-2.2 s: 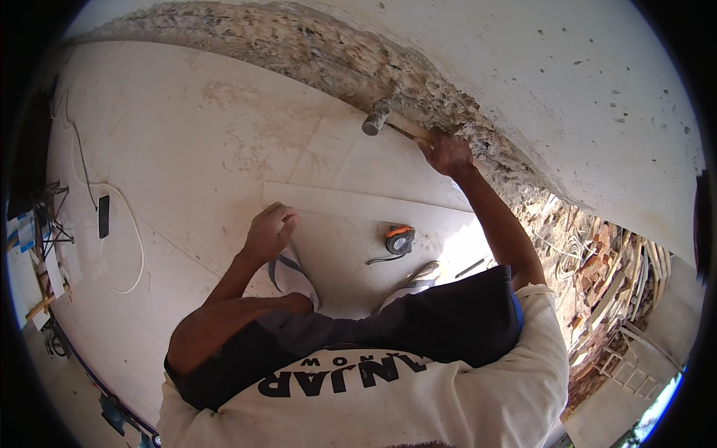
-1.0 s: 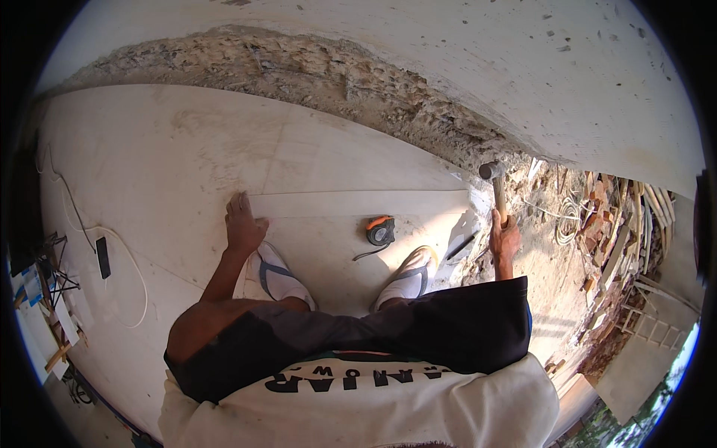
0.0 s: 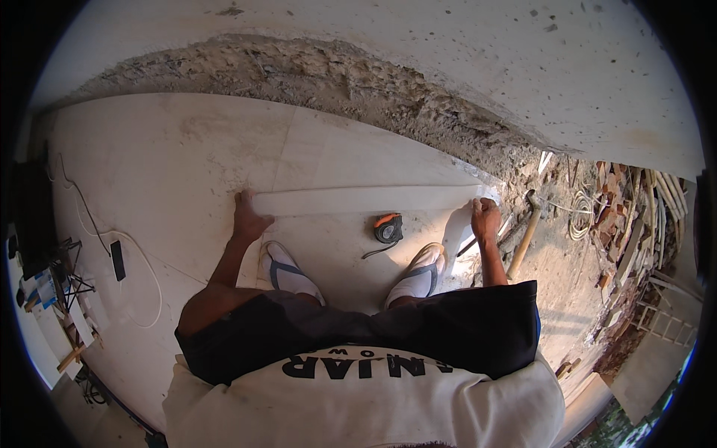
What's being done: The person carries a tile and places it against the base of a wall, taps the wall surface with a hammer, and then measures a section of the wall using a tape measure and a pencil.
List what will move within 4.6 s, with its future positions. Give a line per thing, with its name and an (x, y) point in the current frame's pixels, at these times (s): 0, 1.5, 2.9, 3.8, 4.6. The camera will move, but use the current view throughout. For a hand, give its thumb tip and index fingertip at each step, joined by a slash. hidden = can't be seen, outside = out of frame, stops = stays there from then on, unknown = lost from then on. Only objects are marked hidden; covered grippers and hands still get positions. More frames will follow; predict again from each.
long white tile strip: (365, 199) (414, 129) (415, 129) (410, 130) (416, 128)
left hand: (271, 215)/(255, 192) (306, 106)/(307, 86) (304, 108)/(307, 98) (298, 106)/(301, 97) (306, 108)/(309, 98)
right hand: (477, 200)/(482, 200) (506, 175)/(504, 177) (506, 175)/(503, 178) (503, 173)/(502, 178) (481, 242)/(479, 253)

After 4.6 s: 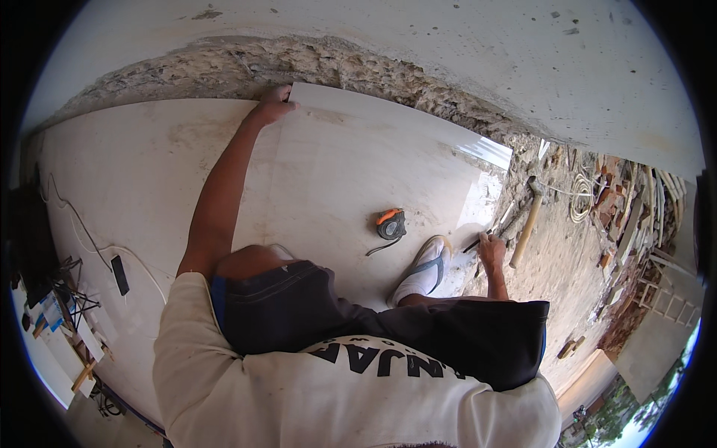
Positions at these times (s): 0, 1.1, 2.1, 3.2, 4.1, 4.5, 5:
black marker pen with white end: (475, 243) (364, 99) stops
right hand: (480, 230)/(479, 240) (357, 96)/(358, 96) stops

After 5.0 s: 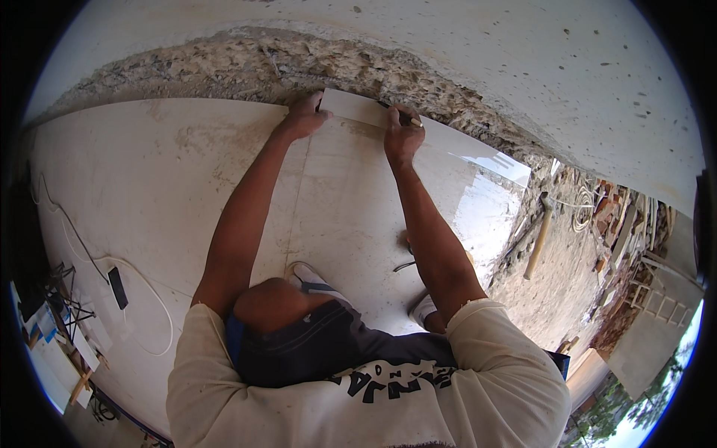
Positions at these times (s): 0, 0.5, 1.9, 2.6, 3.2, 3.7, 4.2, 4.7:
long white tile strip: (437, 136) (437, 134) (439, 133) (441, 132) (450, 145) (385, 176) (336, 187) (324, 184)
black marker pen with white end: (401, 114) (401, 114) (452, 219) (452, 223) stops
left hand: (328, 114)/(327, 100) (329, 113)/(328, 100) (324, 110)/(328, 96) (319, 110)/(324, 97) (319, 109)/(322, 102) (237, 150)/(244, 138) (252, 176)/(254, 169) (245, 178)/(248, 185)
right hand: (394, 109)/(395, 109) (395, 110)/(396, 110) (450, 229)/(457, 213) (515, 175)/(512, 177) (539, 192)/(535, 190) (502, 212)/(496, 200) (445, 206)/(438, 201) (420, 200)/(423, 198)

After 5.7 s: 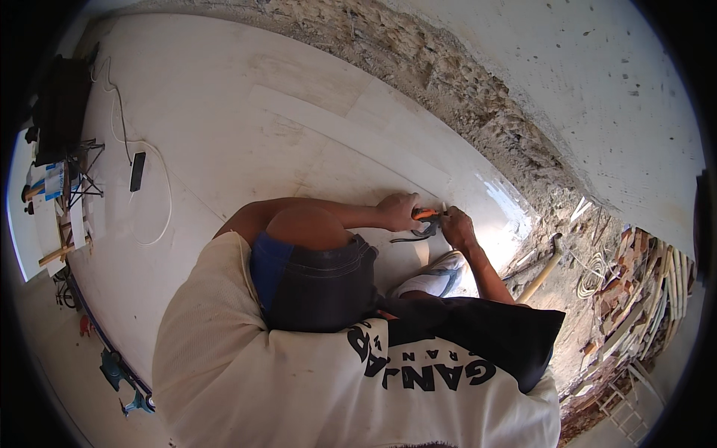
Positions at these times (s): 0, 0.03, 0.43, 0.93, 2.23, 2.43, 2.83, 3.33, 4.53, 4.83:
orange and black tape measure: (423, 216) (425, 218) (405, 178) (373, 160) (314, 114) (298, 114) (297, 110) (307, 98) (313, 95) (314, 95)
black marker pen with white end: (446, 214) (445, 215) (425, 173) (411, 162) (381, 102) (384, 90) (381, 90) (397, 102) (377, 79) (369, 62)
left hand: (419, 230)/(413, 209) (420, 230)/(413, 211) (404, 195)/(395, 175) (384, 176)/(379, 146) (324, 123)/(322, 102) (310, 122)/(307, 96) (308, 114)/(305, 99) (316, 100)/(310, 90) (324, 98)/(314, 97) (324, 98)/(315, 97)
right hand: (444, 216)/(447, 215) (443, 217)/(444, 216) (418, 183)/(412, 186) (389, 157)/(390, 162) (370, 80)/(369, 84) (374, 66)/(375, 70) (368, 69)/(368, 74) (383, 92)/(382, 98) (382, 56)/(368, 73) (357, 62)/(358, 60)

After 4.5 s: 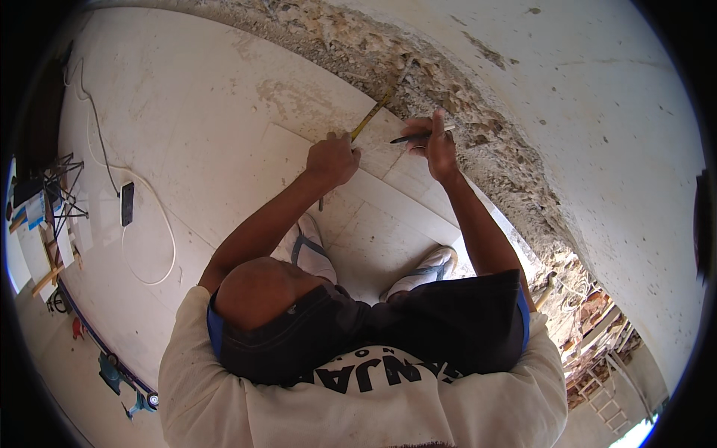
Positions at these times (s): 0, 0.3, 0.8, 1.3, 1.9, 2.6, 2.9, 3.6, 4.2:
orange and black tape measure: (345, 143) (346, 143) (347, 144) (348, 144) (348, 144) (349, 144) (351, 142) (251, 116) (239, 82)
black marker pen with white end: (421, 136) (413, 113) (407, 103) (404, 102) (404, 103) (404, 104) (406, 105) (428, 143) (426, 147)
left hand: (359, 151)/(344, 143) (359, 150)/(345, 143) (361, 150)/(346, 139) (361, 151)/(346, 140) (360, 149)/(347, 143) (360, 149)/(348, 144) (362, 148)/(349, 145) (264, 109)/(256, 100) (250, 80)/(244, 79)
right hand: (433, 111)/(410, 124) (401, 111)/(400, 107) (390, 105)/(392, 100) (390, 106)/(391, 102) (391, 108)/(392, 105) (391, 107)/(392, 104) (392, 108)/(395, 104) (416, 143)/(419, 137) (414, 150)/(417, 144)

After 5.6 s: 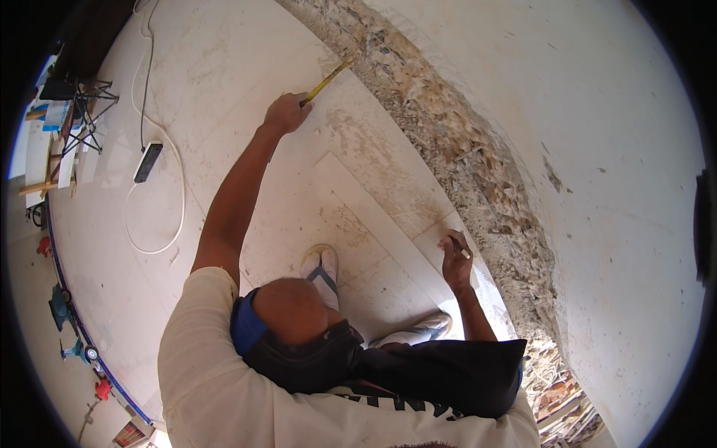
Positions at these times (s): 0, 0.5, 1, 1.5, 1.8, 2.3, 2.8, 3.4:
orange and black tape measure: (299, 104) (284, 127) (287, 149) (343, 146) (346, 140) (349, 138) (344, 139) (267, 150)
black marker pen with white end: (458, 246) (442, 285) (443, 282) (443, 280) (443, 280) (443, 281) (443, 280) (455, 281)
left hand: (310, 104)/(306, 96) (298, 124)/(293, 115) (299, 149)/(293, 138) (354, 150)/(345, 147) (357, 145)/(345, 145) (358, 144)/(346, 144) (354, 143)/(345, 141) (277, 145)/(272, 141)
right hand: (445, 240)/(445, 235) (422, 296)/(442, 274) (428, 292)/(440, 270) (428, 292)/(441, 269) unknown

